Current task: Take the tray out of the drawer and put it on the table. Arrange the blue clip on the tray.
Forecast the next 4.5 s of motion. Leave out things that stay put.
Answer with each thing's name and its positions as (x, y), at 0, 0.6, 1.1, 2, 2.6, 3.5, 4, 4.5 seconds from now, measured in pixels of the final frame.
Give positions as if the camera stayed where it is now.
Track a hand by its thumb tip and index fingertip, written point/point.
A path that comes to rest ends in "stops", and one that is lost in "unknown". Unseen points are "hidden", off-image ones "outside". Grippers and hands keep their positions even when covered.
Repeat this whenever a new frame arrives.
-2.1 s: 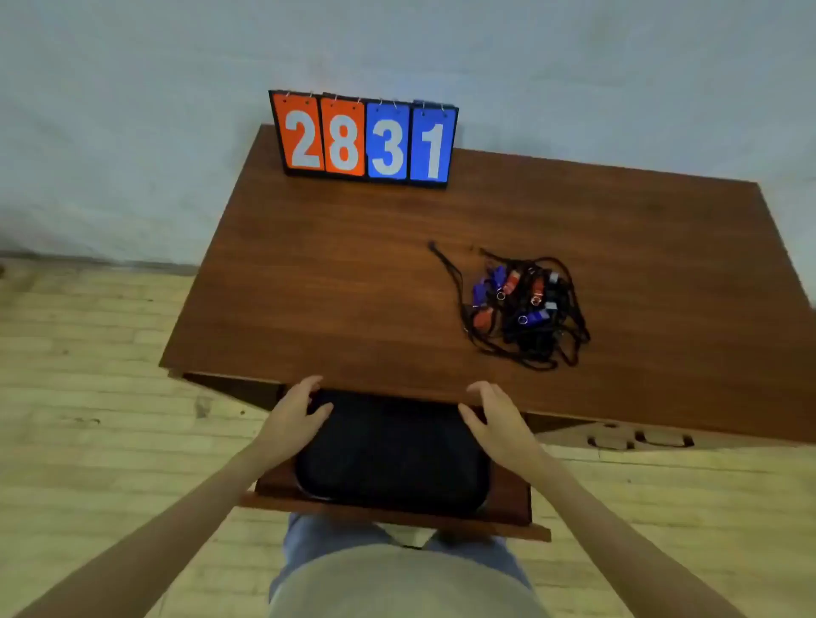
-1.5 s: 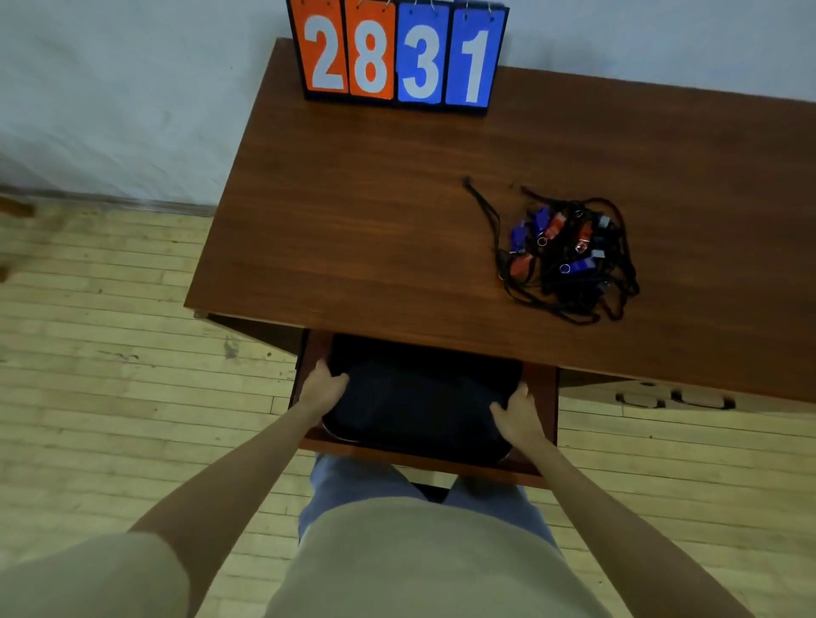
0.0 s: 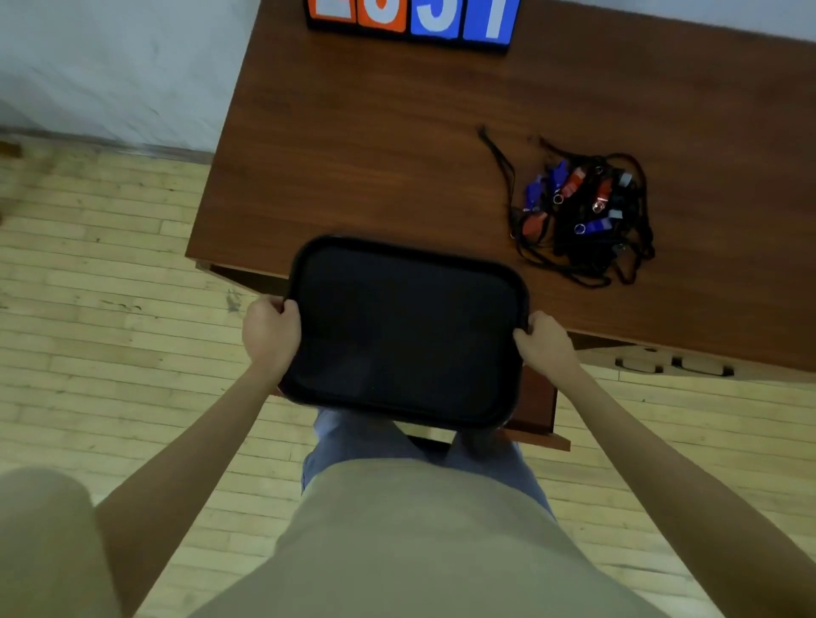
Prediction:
black plastic tray: (405, 331) (389, 206) (419, 191) (411, 201) stops
blue whistle-shaped clip: (533, 195) (533, 195) (533, 195) (533, 195) (537, 198) (486, 168) (363, 180) (350, 141)
blue whistle-shaped clip: (597, 226) (597, 226) (597, 226) (597, 226) (598, 230) (594, 212) (444, 197) (408, 171)
left hand: (287, 303)/(291, 308) (292, 185)/(294, 193) (336, 170)/(316, 151) (494, 214)/(498, 199) (547, 199)/(527, 202) (492, 188)/(489, 156) (370, 191)/(360, 165) (359, 145)/(344, 124)
right hand: (517, 330)/(523, 335) (480, 225)/(499, 197) (493, 207)/(527, 174) (590, 212)/(594, 197) (580, 233)/(589, 227) (577, 218)/(601, 200) (438, 199)/(447, 177) (400, 166)/(409, 145)

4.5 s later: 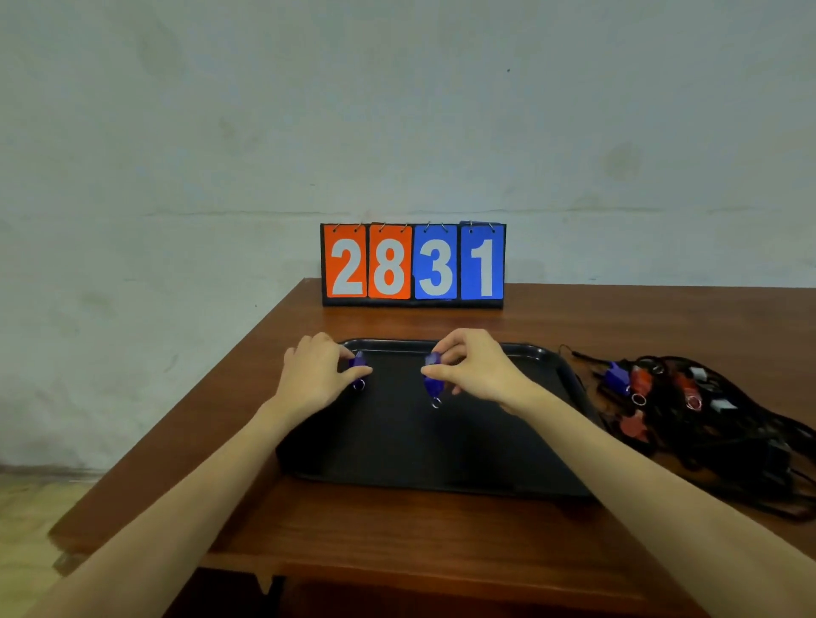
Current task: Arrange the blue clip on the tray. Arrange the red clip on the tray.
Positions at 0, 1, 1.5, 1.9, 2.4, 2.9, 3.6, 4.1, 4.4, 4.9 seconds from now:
blue whistle-shaped clip: (358, 368) (345, 365) (346, 361) stops
blue whistle-shaped clip: (433, 377) (380, 366) (375, 361) (374, 364) (378, 362) (370, 369) (362, 358) stops
left hand: (370, 367)/(352, 353) (341, 371)/(355, 346) (335, 364)/(350, 351) (337, 368)/(354, 348) (337, 366)/(352, 345) (327, 370)/(351, 345) (322, 356)/(341, 321) (382, 351)/(391, 314) (471, 355)/(483, 317) (614, 357)/(604, 358)
right hand: (424, 368)/(431, 349) (369, 357)/(377, 342) (378, 353)/(380, 331) (380, 372)/(367, 338) (384, 365)/(369, 341) (370, 376)/(356, 352) (368, 366)/(362, 334) (598, 345)/(591, 328) (603, 361)/(609, 361) (628, 380)/(626, 365)

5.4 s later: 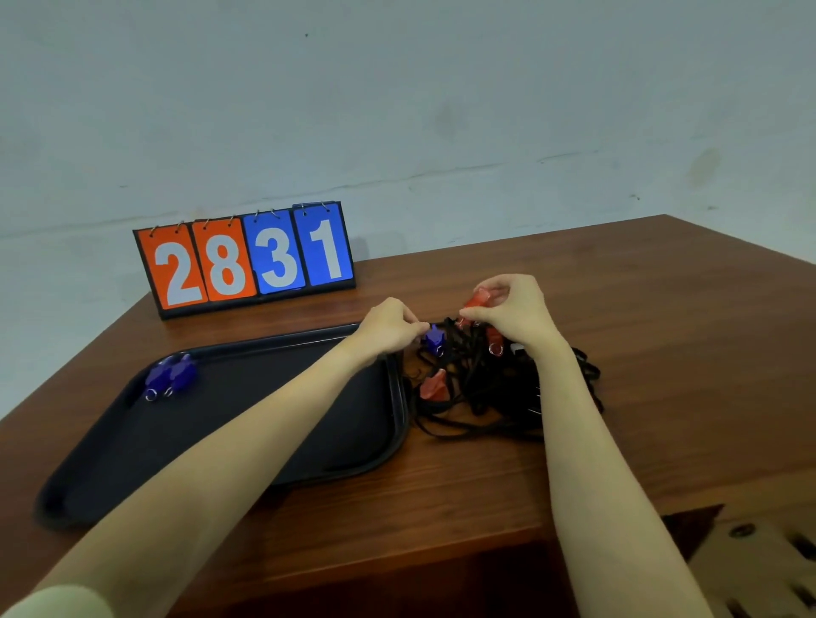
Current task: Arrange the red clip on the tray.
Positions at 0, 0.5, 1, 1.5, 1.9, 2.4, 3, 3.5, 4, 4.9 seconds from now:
blue whistle-shaped clip: (433, 338) (420, 318) (227, 369) (201, 377) (204, 369) stops
red whistle-shaped clip: (476, 303) (476, 290) (323, 312) (258, 334) (259, 342) (250, 359) (231, 359) stops
left hand: (430, 321)/(425, 334) (429, 325)/(419, 305) (235, 377)/(217, 358) (198, 370)/(186, 347) (190, 387)/(210, 361) (157, 367)/(165, 334) (136, 363)/(139, 336) (145, 367)/(149, 339) (143, 370)/(146, 342) (413, 367)/(415, 360)
right hand: (459, 312)/(475, 291) (464, 298)/(474, 264) (314, 319)/(321, 275) (247, 341)/(261, 299) (246, 350)/(256, 313) (239, 374)/(245, 335) (215, 374)/(222, 352) (222, 383)/(215, 369) (217, 375)/(210, 342) (497, 295)/(493, 288)

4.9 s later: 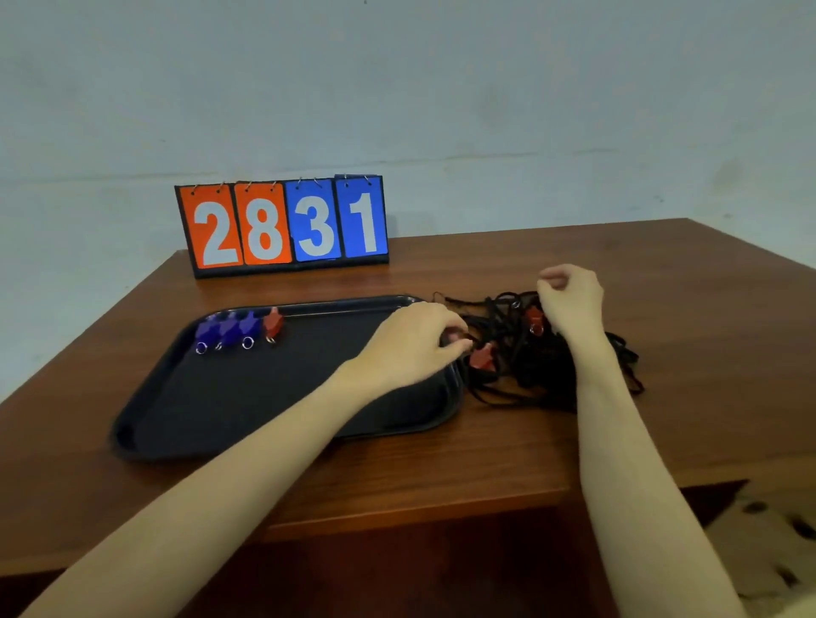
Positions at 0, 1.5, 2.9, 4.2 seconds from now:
red whistle-shaped clip: (482, 358) (471, 283) (298, 321) (295, 321)
red whistle-shaped clip: (535, 320) (542, 266) (367, 280) (348, 308)
left hand: (473, 338)/(470, 332) (486, 290)/(469, 275) (309, 305)/(284, 295) (266, 312)/(275, 284)
right hand: (546, 278)/(540, 271) (537, 266)/(545, 238) (363, 273)/(369, 258) (342, 311)/(338, 284)

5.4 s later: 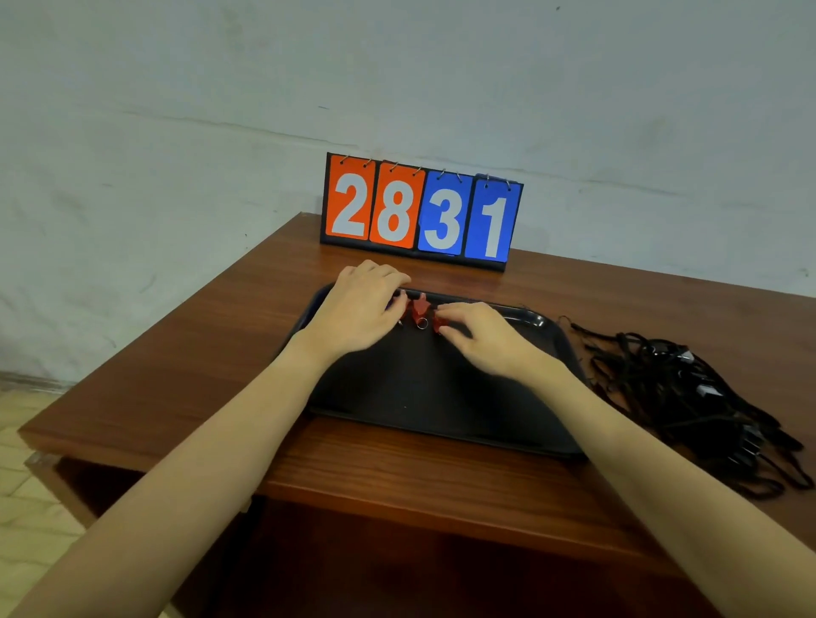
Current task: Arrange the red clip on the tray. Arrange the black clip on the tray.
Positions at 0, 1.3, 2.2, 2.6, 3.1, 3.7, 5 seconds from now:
black whistle-shaped clip: hidden hidden (696, 389) (763, 439) (764, 429) (675, 345) (487, 344)
black whistle-shaped clip: (709, 392) hidden (713, 372) (778, 365) (777, 369) (727, 345) (563, 289)
left hand: (407, 293)/(411, 270) (599, 346)/(598, 323) (713, 388)/(716, 381) (801, 458)/(766, 433) (777, 443)/(745, 423) (676, 345)/(674, 335) (489, 331)/(500, 337)
right hand: (440, 329)/(433, 308) (702, 346)/(693, 330) (713, 375)/(715, 367) (772, 360)/(771, 359) (771, 362)/(769, 361) (719, 345)/(714, 337) (560, 288)/(558, 279)

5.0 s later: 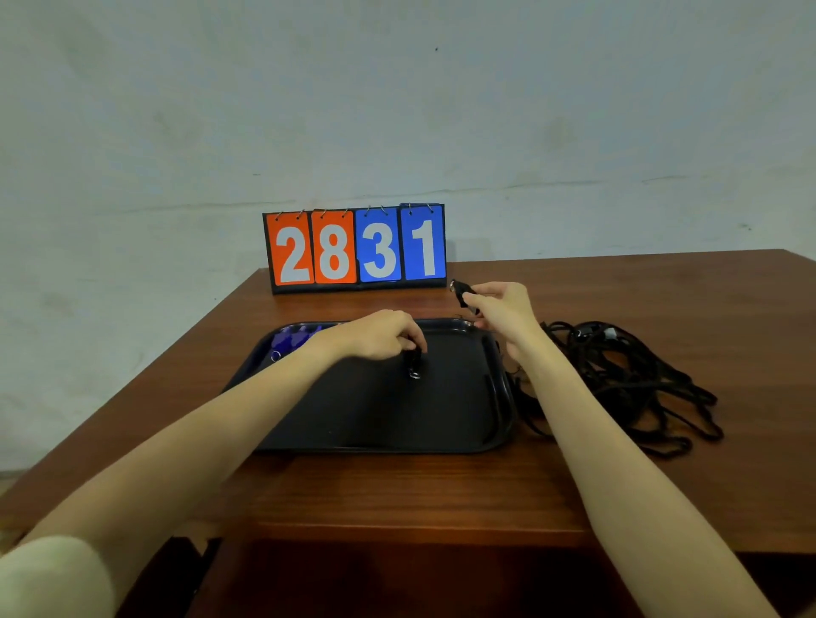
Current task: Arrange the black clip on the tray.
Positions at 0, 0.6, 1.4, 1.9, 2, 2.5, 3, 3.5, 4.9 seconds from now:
black whistle-shaped clip: (413, 358) (419, 352) (389, 342) (389, 341) (388, 341) (384, 338) (384, 338) (384, 338) hidden
black whistle-shaped clip: (464, 294) (471, 296) (443, 310) (440, 319) (434, 321) (413, 343) (415, 343) (410, 339) hidden
left hand: (411, 345)/(426, 349) (412, 357)/(430, 334) (384, 355)/(402, 329) (381, 354)/(402, 324) (378, 345)/(400, 315) (347, 322)/(358, 292) (347, 318)/(357, 289) (370, 333)/(380, 308) (434, 318)/(448, 286)
right hand: (465, 294)/(468, 286) (475, 296)/(477, 287) (446, 309)/(448, 298) (438, 322)/(444, 310) (437, 323)/(438, 310) (408, 328)/(405, 331) (411, 330)/(407, 332) (422, 340)/(404, 328) (580, 328)/(577, 321)

